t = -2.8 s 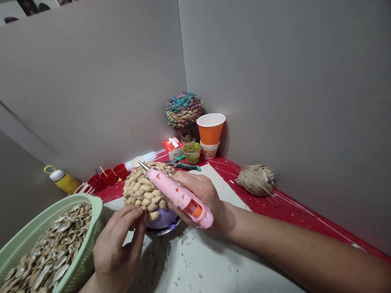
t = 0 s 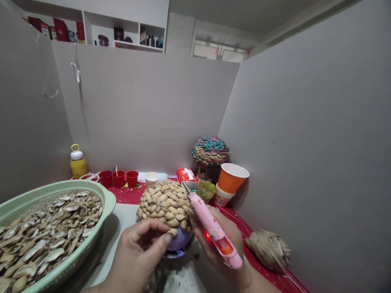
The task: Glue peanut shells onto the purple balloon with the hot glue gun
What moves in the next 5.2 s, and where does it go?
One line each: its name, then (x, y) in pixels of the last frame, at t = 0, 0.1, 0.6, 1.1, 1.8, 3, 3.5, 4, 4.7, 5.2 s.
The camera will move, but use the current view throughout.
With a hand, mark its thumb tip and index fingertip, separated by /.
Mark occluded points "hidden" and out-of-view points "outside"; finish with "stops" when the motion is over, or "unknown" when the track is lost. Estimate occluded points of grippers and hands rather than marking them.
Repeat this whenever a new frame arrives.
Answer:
pink hot glue gun: (211, 227) (217, 234) (205, 252) (222, 288) outside (193, 269) (207, 261) (209, 275) outside (212, 292)
small peanut shell piece: (172, 233) (172, 236) (181, 262) outside (157, 279) (148, 260) (147, 255) (148, 259) (142, 260) (142, 264)
left hand: (169, 235)/(168, 236) (173, 238)/(169, 241) (179, 253)/(171, 258) (196, 286)/(185, 292) (159, 278)/(151, 279) (147, 259)/(142, 259) (148, 255)/(142, 255) (148, 259)/(142, 261) (146, 256)/(140, 263) (140, 266)/(143, 271)
right hand: (195, 222)/(191, 213) (197, 225)/(193, 219) (180, 254)/(183, 260) (195, 287)/outside outside (184, 278)/(183, 282) (205, 256)/(191, 254) unknown

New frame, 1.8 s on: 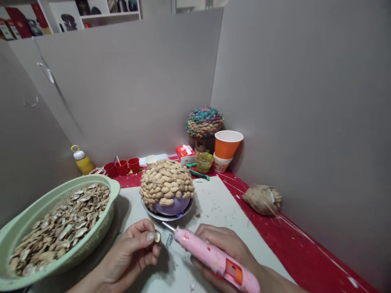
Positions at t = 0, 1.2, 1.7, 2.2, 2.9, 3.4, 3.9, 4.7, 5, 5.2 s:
pink hot glue gun: (214, 259) (188, 226) (197, 217) (199, 227) (202, 241) (203, 239) (199, 239) (199, 229) (201, 228) (209, 222)
small peanut shell piece: (157, 237) (151, 226) (151, 223) (153, 225) (150, 227) (152, 230) hidden hidden hidden (169, 215)
left hand: (158, 236)/(153, 237) (150, 225)/(147, 227) (151, 222)/(148, 224) (152, 225)/(149, 227) (152, 224)/(149, 230) (150, 232)/(154, 235) (176, 237)/(166, 239) (185, 237)/(180, 231) (180, 229)/(178, 228) (170, 216)/(168, 218)
right hand: (197, 262)/(211, 267) (181, 233)/(181, 235) (192, 214)/(186, 215) unknown

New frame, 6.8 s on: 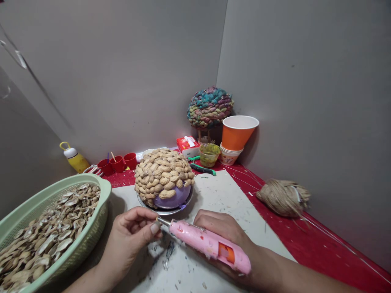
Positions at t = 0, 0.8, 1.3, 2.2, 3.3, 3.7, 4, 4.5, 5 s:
pink hot glue gun: (208, 244) (208, 242) (208, 241) (208, 241) (207, 243) (207, 243) (206, 243) (206, 242) (252, 224)
small peanut shell piece: (158, 221) (157, 220) (157, 219) (155, 216) (158, 218) (158, 218) (157, 216) (155, 215) (149, 212)
left hand: (159, 225)/(156, 220) (157, 225)/(154, 219) (155, 225)/(153, 219) (154, 220)/(152, 215) (157, 224)/(155, 218) (157, 222)/(154, 217) (156, 221)/(153, 216) (153, 221)/(151, 215) (147, 217)/(148, 213)
right hand: (207, 255)/(211, 251) (209, 253)/(210, 250) (209, 254)/(213, 249) (202, 246)/(214, 249) (204, 251)/(213, 253) (199, 249)/(215, 249) (198, 247)/(217, 248) (197, 245)/(215, 246) (208, 215)/(204, 208)

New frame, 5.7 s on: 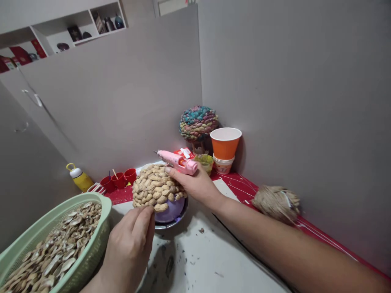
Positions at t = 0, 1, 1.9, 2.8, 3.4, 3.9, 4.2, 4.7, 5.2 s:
pink hot glue gun: (178, 162) (177, 164) (177, 166) (177, 169) stops
left hand: (150, 219)/(155, 210) (157, 215)/(159, 207) (155, 211)/(160, 207) (148, 210)/(137, 190) (147, 209)/(138, 187) (147, 211)/(138, 187) (150, 211)/(138, 187) (149, 209)/(139, 187) (149, 208)/(139, 187)
right hand: (166, 169)/(164, 169) (169, 172)/(179, 177) (169, 172)/(177, 178) (167, 176)/(173, 181) (165, 177)/(169, 183) (164, 178)/(171, 185) (165, 178)/(171, 184) (164, 178)/(165, 179) (162, 178)/(166, 183)

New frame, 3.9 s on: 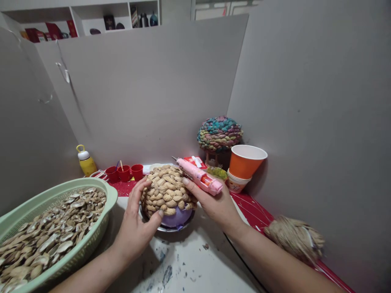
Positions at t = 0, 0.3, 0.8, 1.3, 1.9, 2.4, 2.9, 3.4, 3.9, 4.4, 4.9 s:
left hand: (156, 210)/(151, 183) (159, 211)/(152, 183) (159, 208)/(152, 183) (159, 208)/(152, 183) (157, 206)/(152, 184) (117, 201)/(129, 179) (159, 261)/(172, 264) (183, 283)/(187, 268) (185, 270)/(194, 249) (186, 268)/(193, 239) (184, 269)/(191, 242)
right hand: (184, 180)/(189, 189) (184, 180)/(189, 188) (184, 180)/(182, 181) (183, 180)/(185, 186) (184, 181)/(185, 186) (185, 180)/(189, 188) (186, 179)/(190, 185) (188, 178)/(191, 185) (187, 178)/(188, 183) (186, 178)/(189, 185) (187, 179)/(186, 181)

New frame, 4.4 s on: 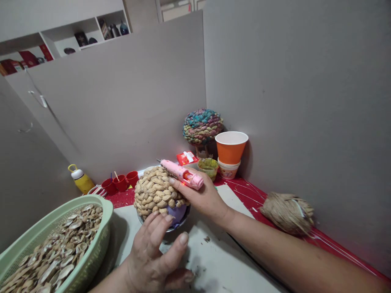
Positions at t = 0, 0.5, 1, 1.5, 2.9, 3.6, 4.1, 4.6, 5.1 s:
pink hot glue gun: (181, 174) (181, 174) (185, 169) (195, 163) (191, 164) hidden hidden hidden (182, 214)
purple balloon covered with peanut shells: (161, 198) (161, 198) (161, 198) (161, 198) (162, 203) (150, 207) stops
right hand: (169, 179)/(175, 185) (171, 180)/(172, 182) (172, 177)/(175, 180) (182, 165)/(183, 165) (177, 169)/(179, 170) unknown

